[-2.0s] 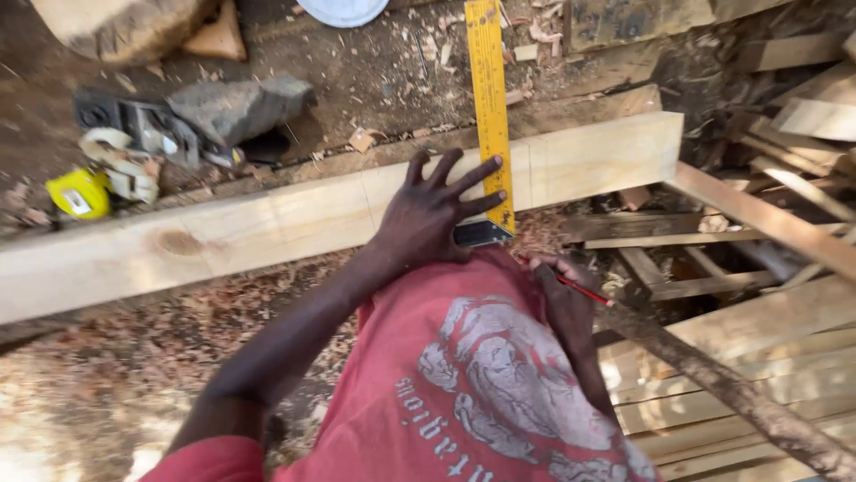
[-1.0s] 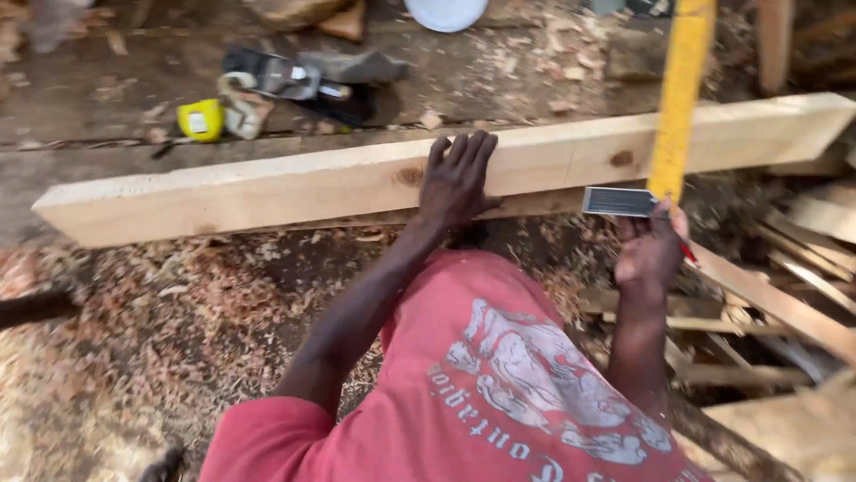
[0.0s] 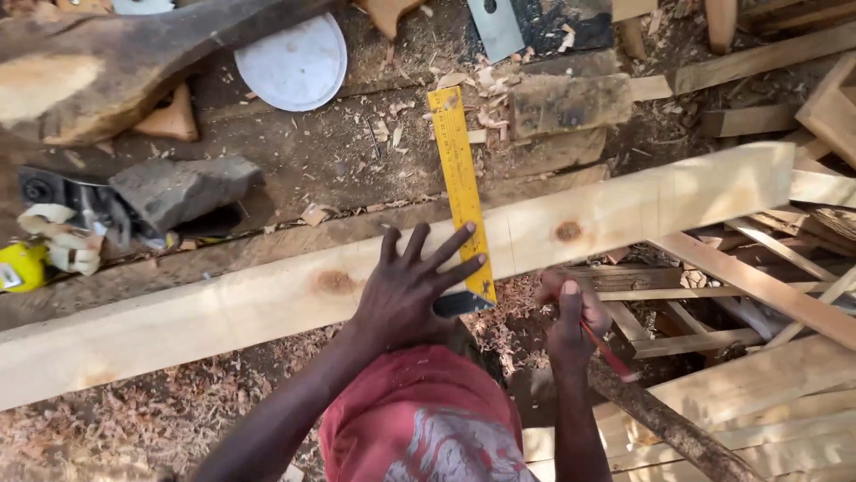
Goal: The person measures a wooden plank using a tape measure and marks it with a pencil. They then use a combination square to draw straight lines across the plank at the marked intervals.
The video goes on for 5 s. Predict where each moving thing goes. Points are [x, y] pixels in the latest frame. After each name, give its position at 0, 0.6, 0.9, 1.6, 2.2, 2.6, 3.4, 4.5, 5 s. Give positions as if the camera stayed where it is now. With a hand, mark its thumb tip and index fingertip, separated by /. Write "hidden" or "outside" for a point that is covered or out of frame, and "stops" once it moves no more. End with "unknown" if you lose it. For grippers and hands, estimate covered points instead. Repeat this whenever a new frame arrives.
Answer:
long pale wooden plank: [374, 274] [374, 274] [374, 274] [374, 274] [374, 274] [374, 274] [374, 274] [373, 242] [399, 286]
yellow try square with black handle: [463, 208] [472, 184] [470, 180] [471, 184] [508, 175] [512, 170] [508, 188] [469, 239] [504, 239]
red pencil: [602, 348] [552, 257] [548, 255] [556, 336] [583, 257] [583, 248] [557, 288] [525, 299] [544, 316]
left hand: [449, 321]/[484, 263] [457, 309]/[491, 248] [459, 303]/[492, 245] [456, 309]/[492, 249] [490, 300]/[526, 243] [492, 299]/[531, 241] [493, 318]/[520, 244] [367, 290]/[334, 251] [345, 344]/[364, 296]
right hand: [572, 284]/[556, 271] [505, 222]/[507, 216] [504, 220]/[505, 215] [517, 316]/[514, 311] [545, 223]/[548, 213] [546, 223]/[549, 211] [538, 270]/[539, 271] [495, 293]/[486, 284] [515, 304]/[516, 286]

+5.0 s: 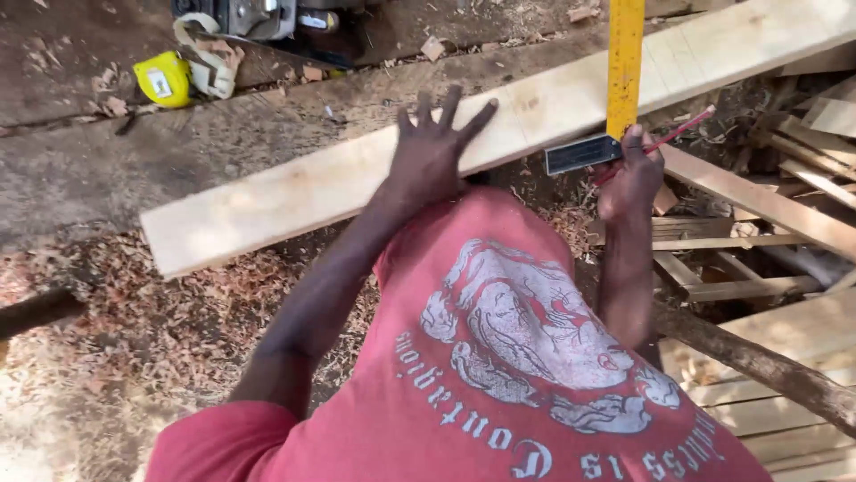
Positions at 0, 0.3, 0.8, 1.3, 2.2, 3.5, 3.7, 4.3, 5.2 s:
long pale wooden plank: [508, 120] [508, 100] [563, 74] [563, 74] [563, 74] [563, 74] [557, 73] [566, 41] [569, 37]
yellow try square with black handle: [623, 60] [595, 58] [530, 62] [542, 72] [542, 60] [544, 44] [546, 54] [543, 45] outside
red pencil: [662, 139] [658, 98] [567, 119] [646, 195] [597, 130] [623, 159] [575, 145] [597, 138] [591, 76]
left hand: [461, 167]/[492, 100] [481, 149]/[500, 77] [516, 150]/[548, 73] [526, 160]/[554, 98] [519, 160]/[550, 98] [469, 167]/[491, 63] [441, 124]/[502, 65] [458, 103]/[478, 72] [531, 112]/[564, 32]
right hand: [635, 122]/[627, 121] [620, 105]/[610, 111] [541, 120]/[530, 142] [650, 165]/[608, 158] [575, 98]/[576, 92] [604, 151]/[578, 153] [545, 150]/[551, 143] [576, 148]/[570, 149] [565, 78]/[564, 92]

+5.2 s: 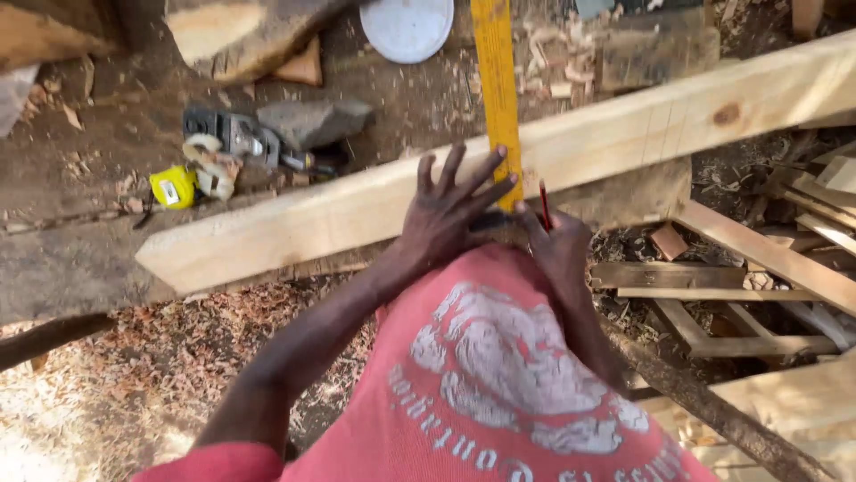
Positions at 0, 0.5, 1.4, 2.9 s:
yellow try square with black handle: [500, 107] [497, 108] [494, 119] [465, 133]
red pencil: [546, 208] [566, 195] [564, 285] outside
left hand: [490, 237]/[512, 182] [509, 222]/[513, 174] [489, 230]/[517, 179] [415, 178]/[400, 173]
right hand: [521, 208]/[523, 217] [549, 172]/[552, 157] [543, 257]/[542, 251] outside

